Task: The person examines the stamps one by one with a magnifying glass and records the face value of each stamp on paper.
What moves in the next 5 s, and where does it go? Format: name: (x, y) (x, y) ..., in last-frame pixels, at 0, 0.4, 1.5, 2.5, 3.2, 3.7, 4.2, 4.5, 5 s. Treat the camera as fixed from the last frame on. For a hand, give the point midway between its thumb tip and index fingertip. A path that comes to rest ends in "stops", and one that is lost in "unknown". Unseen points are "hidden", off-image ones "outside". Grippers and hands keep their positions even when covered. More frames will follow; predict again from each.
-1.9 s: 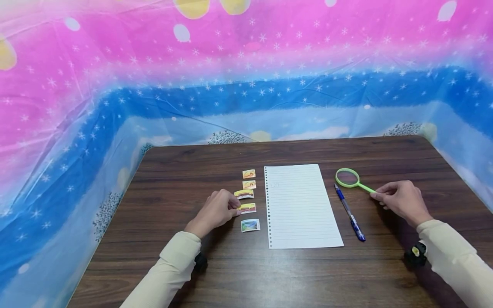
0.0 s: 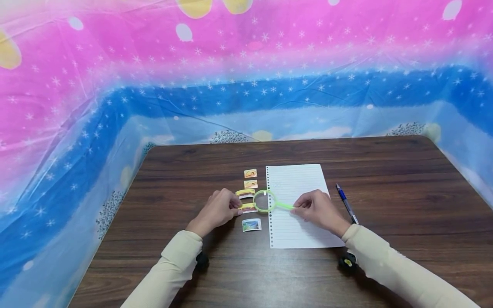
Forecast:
green magnifying glass: (268, 202) (261, 205) (303, 186) (354, 179) (358, 182) stops
left hand: (238, 207) (238, 207) (239, 207) (239, 207) (238, 207) (238, 207) (240, 202) (254, 199) (275, 208)
right hand: (286, 208) (280, 210) (319, 196) (364, 193) (366, 196) (368, 197) (367, 194) (356, 197) (341, 206)

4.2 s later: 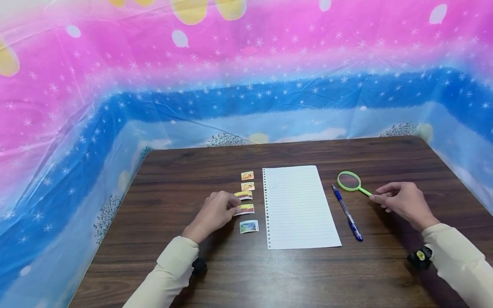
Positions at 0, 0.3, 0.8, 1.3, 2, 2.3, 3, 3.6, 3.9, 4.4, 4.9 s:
blue ballpoint pen: (347, 213) (347, 213) (347, 213) (345, 213) (347, 203) (345, 193) (337, 182) (330, 174) (331, 172) (327, 168) (321, 168)
left hand: (238, 204) (251, 201) (272, 209) (282, 219) stops
right hand: (362, 193) (351, 196) (337, 206) (335, 211) (337, 202) (337, 193) (330, 180) (324, 172) (323, 169) (314, 168) (304, 169)

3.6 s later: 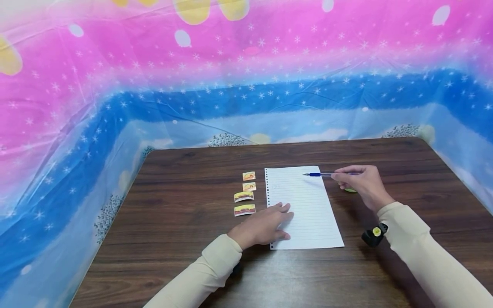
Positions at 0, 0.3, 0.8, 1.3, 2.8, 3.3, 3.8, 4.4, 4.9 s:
blue ballpoint pen: (334, 175) (335, 172) (331, 169) (325, 169) (312, 174) stops
right hand: (326, 173) (325, 169) (316, 168) (306, 170) (291, 177) stops

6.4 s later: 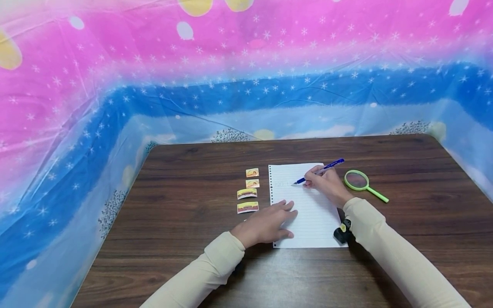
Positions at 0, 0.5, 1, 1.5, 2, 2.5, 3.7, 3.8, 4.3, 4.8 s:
blue ballpoint pen: (319, 172) (321, 171) (320, 171) (321, 171) (323, 170) (321, 171) (331, 175) (334, 176) (352, 182) (365, 187)
right hand: (298, 175) (299, 173) (299, 173) (300, 173) (301, 172) (300, 172) (310, 174) (314, 175) (334, 180) (349, 185)

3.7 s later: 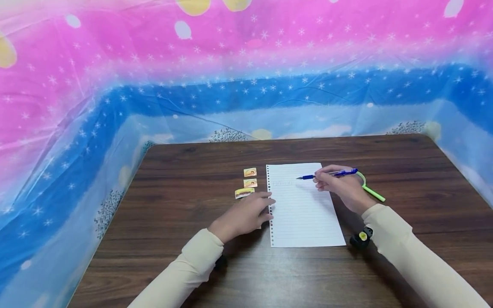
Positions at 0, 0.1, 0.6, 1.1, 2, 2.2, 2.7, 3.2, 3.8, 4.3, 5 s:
blue ballpoint pen: (328, 175) (330, 175) (348, 183) (361, 189) (374, 195) (371, 199) (364, 213) (354, 214) stops
left hand: (268, 207) (264, 204) (244, 191) (239, 191) stops
right hand: (308, 174) (312, 175) (331, 179) (346, 184) (357, 195) (358, 199) (351, 209) (344, 214) (349, 207) (363, 197) (366, 196)

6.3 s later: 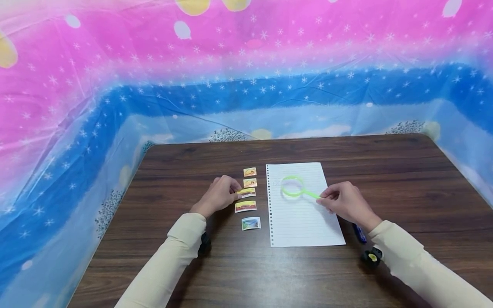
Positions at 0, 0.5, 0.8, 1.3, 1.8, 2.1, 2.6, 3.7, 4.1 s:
green magnifying glass: (296, 188) (274, 193) (264, 192) (258, 191) (259, 191) (269, 189) (295, 182) (349, 177) (352, 178)
right hand: (311, 198) (290, 202) (281, 202) (274, 200) (275, 199) (285, 198) (311, 194) (357, 192) (360, 192)

